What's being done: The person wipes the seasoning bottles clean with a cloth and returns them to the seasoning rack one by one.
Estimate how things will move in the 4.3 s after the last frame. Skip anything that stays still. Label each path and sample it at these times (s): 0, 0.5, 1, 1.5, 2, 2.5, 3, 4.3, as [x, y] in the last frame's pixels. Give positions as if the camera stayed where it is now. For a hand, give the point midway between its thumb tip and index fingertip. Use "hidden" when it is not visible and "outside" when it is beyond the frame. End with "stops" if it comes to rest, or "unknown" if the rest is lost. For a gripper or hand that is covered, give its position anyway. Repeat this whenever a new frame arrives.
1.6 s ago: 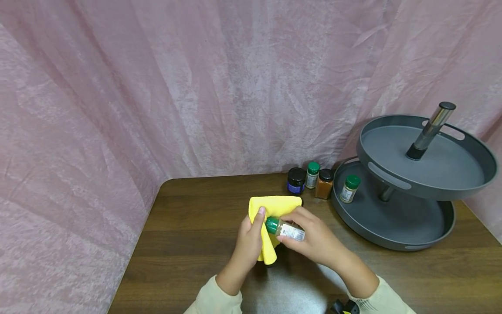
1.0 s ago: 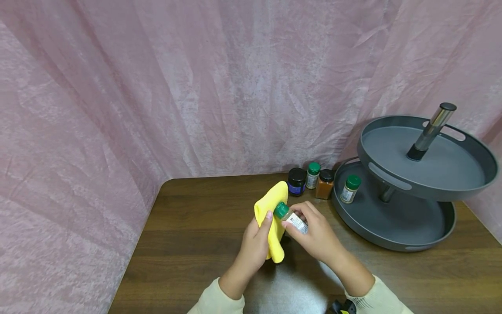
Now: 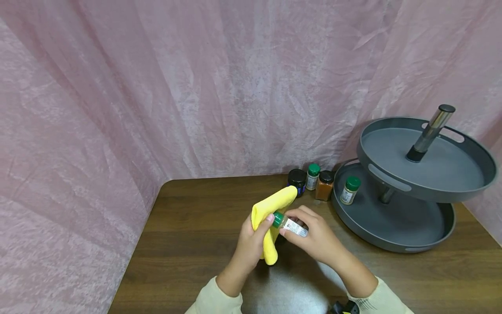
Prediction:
yellow cleaning cloth: [268, 218] [265, 214] [267, 213] [277, 215] [281, 217] [265, 212] [274, 217] [271, 218]
green-capped seasoning bottle: [290, 225] [286, 223] [286, 222] [291, 219] [294, 217] [279, 226] [288, 212] [286, 212]
left hand: [271, 210] [267, 213] [276, 220] [287, 222] [283, 212] [274, 215] [283, 221] [280, 218]
right hand: [278, 225] [281, 219] [281, 215] [286, 211] [287, 210] [274, 219] [284, 208] [284, 207]

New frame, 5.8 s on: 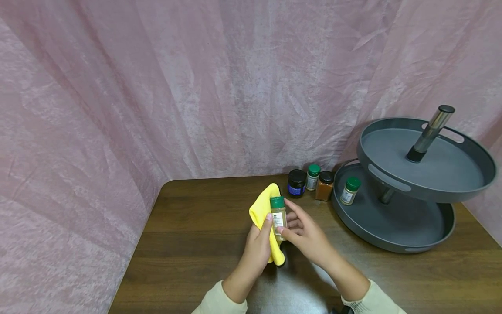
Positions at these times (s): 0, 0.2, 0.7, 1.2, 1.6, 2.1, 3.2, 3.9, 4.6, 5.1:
green-capped seasoning bottle: [279, 219] [275, 223] [279, 217] [280, 216] [273, 223] [279, 216] [276, 220] [282, 212] [275, 219] [283, 209]

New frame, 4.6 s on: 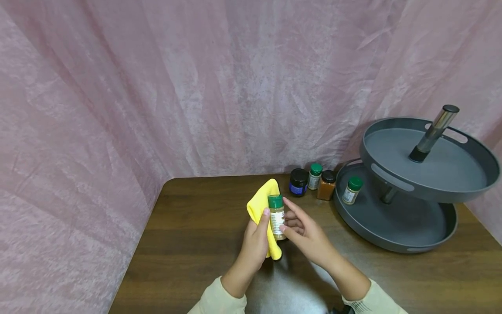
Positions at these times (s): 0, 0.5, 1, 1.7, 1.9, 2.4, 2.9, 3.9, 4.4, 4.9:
yellow cleaning cloth: [262, 209] [271, 215] [259, 207] [269, 214] [269, 215] [264, 210] [270, 214] [274, 229] stops
green-capped seasoning bottle: [278, 217] [286, 208] [274, 220] [285, 209] [285, 211] [279, 220] [284, 212] [290, 214] [289, 214] [297, 207]
left hand: [269, 209] [279, 214] [266, 207] [278, 213] [279, 214] [271, 210] [279, 213] [271, 210] stops
right hand: [279, 211] [285, 205] [275, 216] [285, 206] [284, 207] [276, 218] [284, 208] [283, 216] [283, 216] [289, 208]

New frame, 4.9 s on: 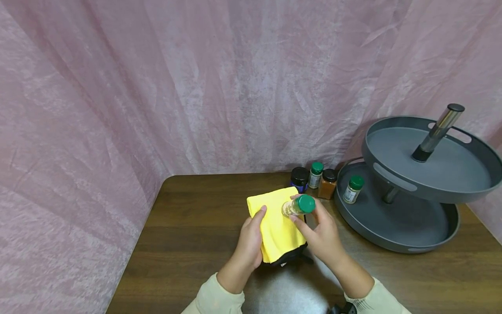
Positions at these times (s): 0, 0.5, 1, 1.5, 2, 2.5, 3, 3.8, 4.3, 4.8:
yellow cleaning cloth: [276, 225] [278, 226] [272, 218] [279, 226] [273, 224] [276, 224] [274, 226] [274, 219] [269, 217] [268, 215]
green-capped seasoning bottle: [298, 207] [299, 208] [296, 209] [303, 206] [293, 213] [301, 206] [295, 210] [313, 198] [334, 192] [355, 197]
left hand: [269, 207] [271, 208] [264, 203] [271, 208] [266, 205] [269, 207] [268, 207] [264, 203] [258, 200] [257, 199]
right hand: [290, 207] [292, 207] [289, 207] [294, 206] [286, 211] [292, 204] [288, 209] [305, 199] [328, 192] [349, 197]

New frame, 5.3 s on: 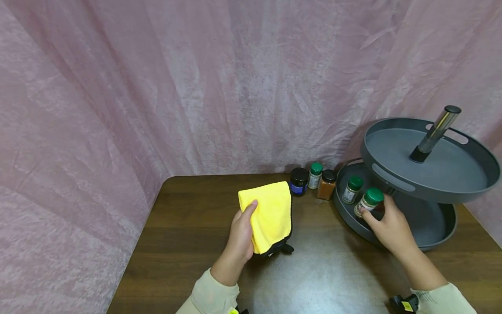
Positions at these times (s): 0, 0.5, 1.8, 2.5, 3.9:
green-capped seasoning bottle: [369, 202] [368, 208] [357, 194] [354, 189] [354, 188]
green-capped seasoning bottle: [353, 190] [353, 190] [352, 179] [354, 170] [354, 170]
right hand: [364, 202] [365, 209] [354, 196] [357, 189] [320, 175]

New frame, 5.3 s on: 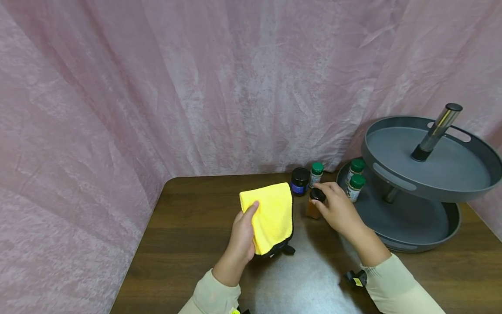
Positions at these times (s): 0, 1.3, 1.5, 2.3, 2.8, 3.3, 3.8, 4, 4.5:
black-capped orange spice jar: [315, 203] [315, 202] [312, 199] [292, 217] [292, 214] [295, 216] [296, 218] [294, 219] [288, 230]
left hand: [259, 201] [258, 200] [258, 199] [260, 200] [265, 202] [271, 205] stops
right hand: [310, 192] [310, 200] [308, 196] [284, 216] [283, 214] [284, 210] [285, 210] [285, 212] [278, 227]

